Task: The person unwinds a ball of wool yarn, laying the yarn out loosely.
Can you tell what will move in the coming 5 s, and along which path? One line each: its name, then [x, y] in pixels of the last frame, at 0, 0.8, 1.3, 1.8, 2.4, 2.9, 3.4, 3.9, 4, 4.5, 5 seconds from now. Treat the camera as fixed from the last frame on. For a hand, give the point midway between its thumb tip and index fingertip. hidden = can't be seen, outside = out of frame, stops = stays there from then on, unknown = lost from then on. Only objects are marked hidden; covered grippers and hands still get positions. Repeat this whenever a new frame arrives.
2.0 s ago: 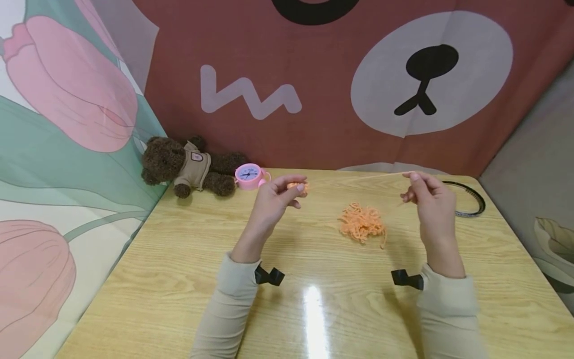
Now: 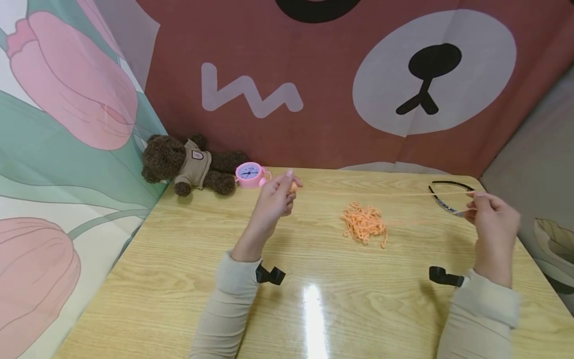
orange wool yarn ball: [291, 185] [319, 195] [313, 190] [294, 182] [291, 179] [289, 178] [282, 168] [293, 178] [299, 182] [313, 193] [315, 192]
left hand: [298, 179] [331, 192] [325, 189] [300, 177] [299, 175] [288, 172] [279, 167] [294, 173] [301, 177] [315, 184] [318, 186]
right hand: [473, 194] [353, 188] [356, 194] [438, 172] [465, 176] [478, 177] [509, 188] [460, 185] [432, 182] [326, 200] [352, 190]

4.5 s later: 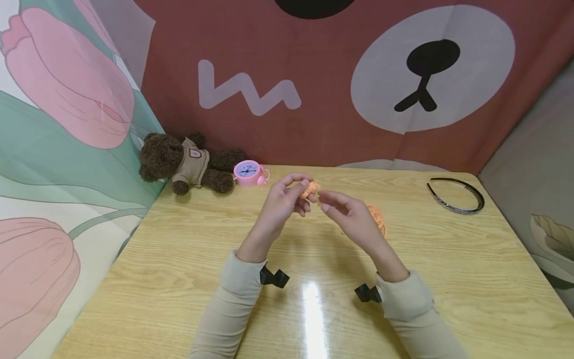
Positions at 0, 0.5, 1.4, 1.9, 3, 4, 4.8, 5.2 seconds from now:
orange wool yarn ball: [310, 191] [313, 190] [289, 174] [291, 170] [305, 179] [290, 177] [277, 173] [276, 172]
left hand: [313, 182] [316, 184] [287, 170] [290, 169] [310, 178] [292, 174] [283, 168] [278, 165]
right hand: [324, 198] [350, 188] [481, 174] [433, 179] [325, 208] [423, 172] [466, 174] [508, 185]

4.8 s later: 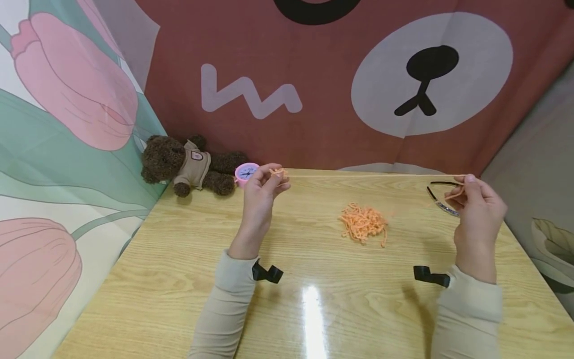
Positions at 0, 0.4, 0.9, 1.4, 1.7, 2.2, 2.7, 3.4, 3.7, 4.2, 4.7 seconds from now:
orange wool yarn ball: [278, 175] [278, 174] [286, 181] [314, 197] [311, 195] [302, 183] [303, 188] [290, 192] [289, 194] [298, 197] [293, 196]
left hand: [285, 170] [279, 167] [288, 171] [322, 193] [317, 188] [304, 182] [303, 180] [290, 176] [295, 177] [315, 193] [309, 190]
right hand: [465, 176] [507, 188] [455, 184] [328, 204] [352, 194] [389, 178] [385, 181] [370, 188] [376, 183] [429, 171] [463, 167]

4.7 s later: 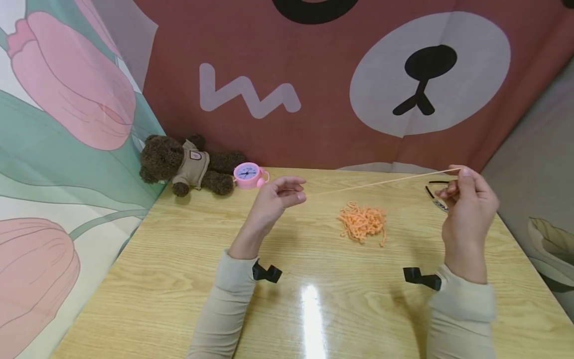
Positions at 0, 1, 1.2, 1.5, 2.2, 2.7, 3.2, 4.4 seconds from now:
orange wool yarn ball: [291, 195] [286, 185] [286, 187] [282, 185] [266, 175] [252, 174] [260, 176] [361, 222]
left hand: [308, 190] [291, 178] [293, 180] [299, 181] [270, 169] [247, 166] [257, 166] [286, 197]
right hand: [461, 167] [487, 169] [484, 169] [487, 169] [497, 173] [500, 175] [471, 175] [391, 199]

